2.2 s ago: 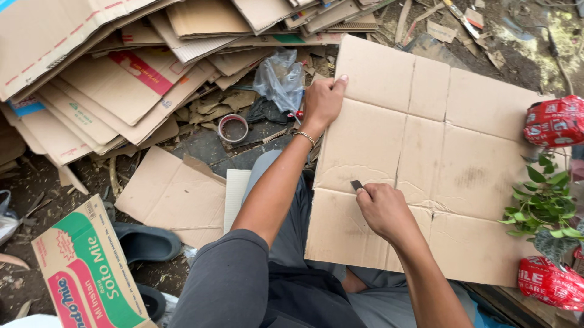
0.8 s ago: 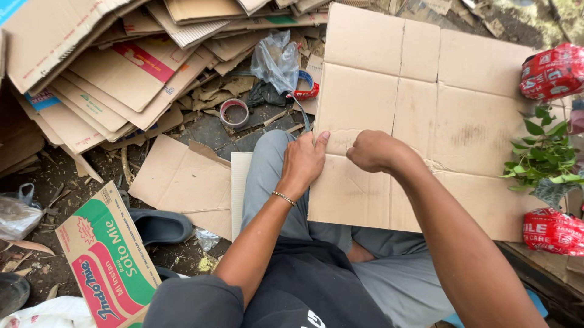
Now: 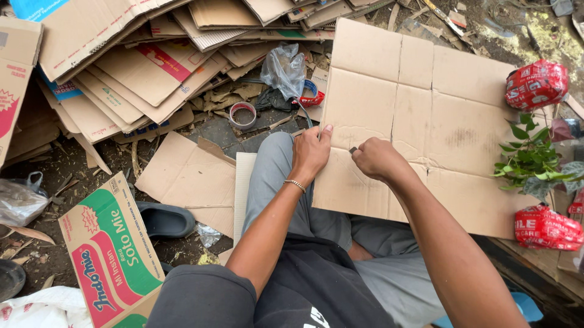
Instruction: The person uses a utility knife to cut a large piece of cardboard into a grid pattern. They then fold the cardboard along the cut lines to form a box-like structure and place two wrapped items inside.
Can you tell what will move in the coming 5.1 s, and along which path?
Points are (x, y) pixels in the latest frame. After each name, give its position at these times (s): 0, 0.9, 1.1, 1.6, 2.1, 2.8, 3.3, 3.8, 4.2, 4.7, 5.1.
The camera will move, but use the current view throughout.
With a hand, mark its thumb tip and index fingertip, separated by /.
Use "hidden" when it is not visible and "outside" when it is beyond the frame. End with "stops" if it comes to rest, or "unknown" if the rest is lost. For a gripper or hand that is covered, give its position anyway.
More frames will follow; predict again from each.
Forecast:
large creased cardboard sheet: (422, 128) (419, 127) (420, 127) (423, 128) (424, 131) (422, 129) (419, 125) (425, 124) (431, 127) (431, 111) (431, 110)
utility knife blade: (354, 151) (354, 164) (354, 171) (351, 188) (347, 209) (358, 151) (353, 149) (383, 142) (389, 40) (382, 21) (380, 23)
left hand: (329, 125)/(322, 141) (329, 122)/(320, 141) (330, 122)/(320, 141) (331, 121)/(321, 140) (331, 123)/(321, 141) (330, 125)/(324, 139) (328, 124)/(324, 139) (332, 117)/(320, 123) (349, 30)/(338, 37) (354, 22)/(349, 26) (353, 22)/(347, 25)
right hand: (357, 152)/(363, 159) (358, 167)/(365, 175) (357, 174)/(365, 182) (354, 191)/(360, 199) (349, 212)/(354, 219) (360, 153)/(364, 162) (355, 152)/(360, 162) (384, 146)/(389, 160) (391, 42)/(394, 56) (385, 21)/(387, 36) (382, 20)/(385, 33)

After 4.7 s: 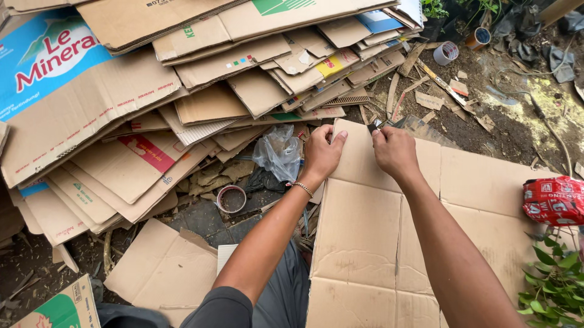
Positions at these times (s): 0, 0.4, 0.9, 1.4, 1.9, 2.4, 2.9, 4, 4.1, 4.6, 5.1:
large creased cardboard sheet: (431, 237) (431, 236) (431, 240) (430, 245) (429, 246) (427, 247) (425, 247) (425, 248) (426, 247) (428, 251) (431, 252)
utility knife blade: (373, 129) (371, 130) (367, 157) (363, 180) (361, 193) (358, 205) (355, 223) (354, 261) (354, 265) (354, 277) (355, 287)
left hand: (344, 132)/(339, 132) (343, 132)/(337, 132) (341, 132)/(336, 136) (340, 133)/(334, 137) (338, 133)/(335, 134) (337, 134)/(332, 137) (337, 134)/(332, 133) (345, 188)/(332, 180) (345, 188)/(332, 179) (350, 212)/(314, 193) (343, 229)/(318, 217)
right hand: (377, 131)/(379, 142) (373, 130)/(377, 139) (370, 158)/(375, 167) (367, 181)/(373, 193) (363, 194)/(371, 207) (362, 204)/(370, 218) (359, 222)/(368, 240) (358, 258)/(366, 273) (358, 262)/(365, 277) (357, 272)/(364, 285) (358, 283)/(365, 290)

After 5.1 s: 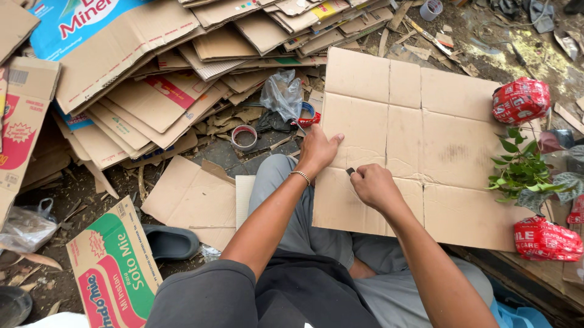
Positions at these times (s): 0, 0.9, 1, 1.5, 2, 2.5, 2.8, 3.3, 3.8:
large creased cardboard sheet: (415, 146) (415, 152) (416, 152) (417, 152) (417, 150) (415, 167) (421, 169) (423, 161) (426, 149)
utility knife blade: (351, 172) (350, 177) (351, 184) (350, 203) (347, 220) (405, 236) (440, 245) (463, 219) (464, 224)
left hand: (341, 135)/(319, 131) (328, 166)/(321, 181) (329, 166)/(321, 181) (330, 164)/(323, 182) (329, 162)/(322, 177) (320, 169)/(314, 183) (309, 161)/(308, 171) (300, 137)/(303, 134) (314, 118)/(321, 99)
right hand: (354, 174)/(361, 184) (355, 182)/(360, 188) (353, 186)/(358, 192) (354, 207)/(360, 216) (352, 223)/(358, 233) (352, 278)/(356, 289) (455, 253)/(448, 258) (470, 225)/(485, 225) (373, 120)/(383, 106)

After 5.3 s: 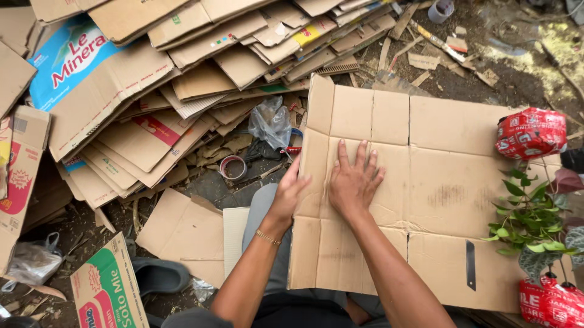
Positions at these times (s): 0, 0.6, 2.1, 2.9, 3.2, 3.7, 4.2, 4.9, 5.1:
large creased cardboard sheet: (411, 193) (413, 200) (405, 202) (410, 212) (404, 208) (412, 205) (406, 199) (446, 199) (473, 199)
utility knife blade: (471, 265) (471, 265) (492, 282) (511, 288) (526, 288) (535, 282) stops
left hand: (309, 177)/(308, 151) (289, 138)/(295, 128) (271, 216)/(301, 224) (355, 204)/(389, 219) (363, 204)/(398, 220) (351, 188)/(390, 201) (351, 171)/(391, 184) (377, 168)/(402, 186) (388, 171)/(394, 179)
right hand: (337, 166)/(343, 143) (345, 149)/(350, 128) (474, 302)/(511, 293) (460, 302)/(496, 288) (464, 263)/(505, 273) (475, 247)/(472, 233) (459, 168)/(465, 156) (456, 168)/(467, 152) (457, 200)/(465, 182)

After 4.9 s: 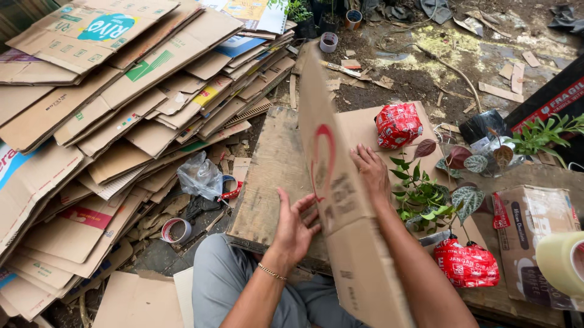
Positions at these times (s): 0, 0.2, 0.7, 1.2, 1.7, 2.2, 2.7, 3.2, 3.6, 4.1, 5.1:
large creased cardboard sheet: (351, 196) (370, 188) (365, 190) (378, 189) (329, 199) (336, 194) (322, 201) (322, 207) (324, 200) (319, 193) (338, 192)
left hand: (279, 192)/(315, 197) (290, 191)/(307, 194) (291, 196)/(307, 198) (303, 199)/(313, 195) (312, 280)/(265, 207) (323, 270)/(304, 191) (236, 280)/(234, 228) (229, 248)/(228, 242) (232, 278)/(225, 269) (216, 254)/(211, 244) (211, 205)/(210, 195)
right hand: (351, 166)/(353, 150) (360, 193)/(361, 176) (372, 212)/(373, 194) (368, 173)/(369, 156) (352, 163)/(354, 149) (364, 164)/(355, 149) (361, 164)/(353, 148) (322, 209)/(334, 185) (401, 284)/(402, 269) (514, 289)/(513, 272) outside/(463, 314)

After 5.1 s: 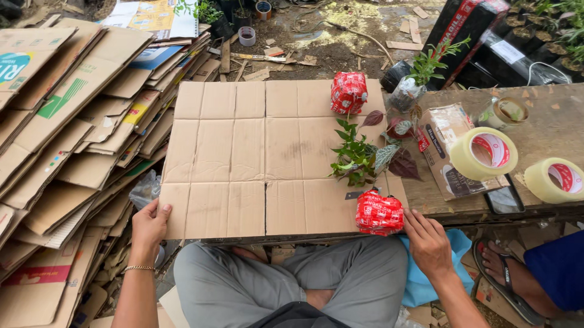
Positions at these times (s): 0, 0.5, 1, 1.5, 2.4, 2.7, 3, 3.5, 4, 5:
green-leaved plant with red-taped root ball: (349, 93) (349, 93) (349, 91) (350, 88) (283, 78) (279, 79) (278, 83) (278, 83) (276, 89) (276, 89)
broad-leaved plant with red-taped root ball: (380, 213) (380, 213) (379, 211) (376, 210) (293, 195) (291, 202) (290, 202) (289, 197) (289, 205) (290, 216)
left hand: (168, 206)/(165, 199) (172, 206)/(150, 190) (345, 92)/(311, 86) (357, 80)/(345, 85) (287, 72)/(282, 76) (284, 73)/(277, 74) (285, 75)/(271, 77) (284, 76)/(264, 81) (190, 128)/(186, 124) (238, 230)/(241, 228)
right hand: (412, 229)/(405, 215) (416, 246)/(426, 214) (381, 212)/(406, 199) (376, 213)/(393, 204) (299, 200)/(308, 182) (295, 207)/(305, 189) (293, 207)/(303, 189) (291, 202)/(304, 186) (298, 200)/(307, 187) (300, 206)/(306, 194)

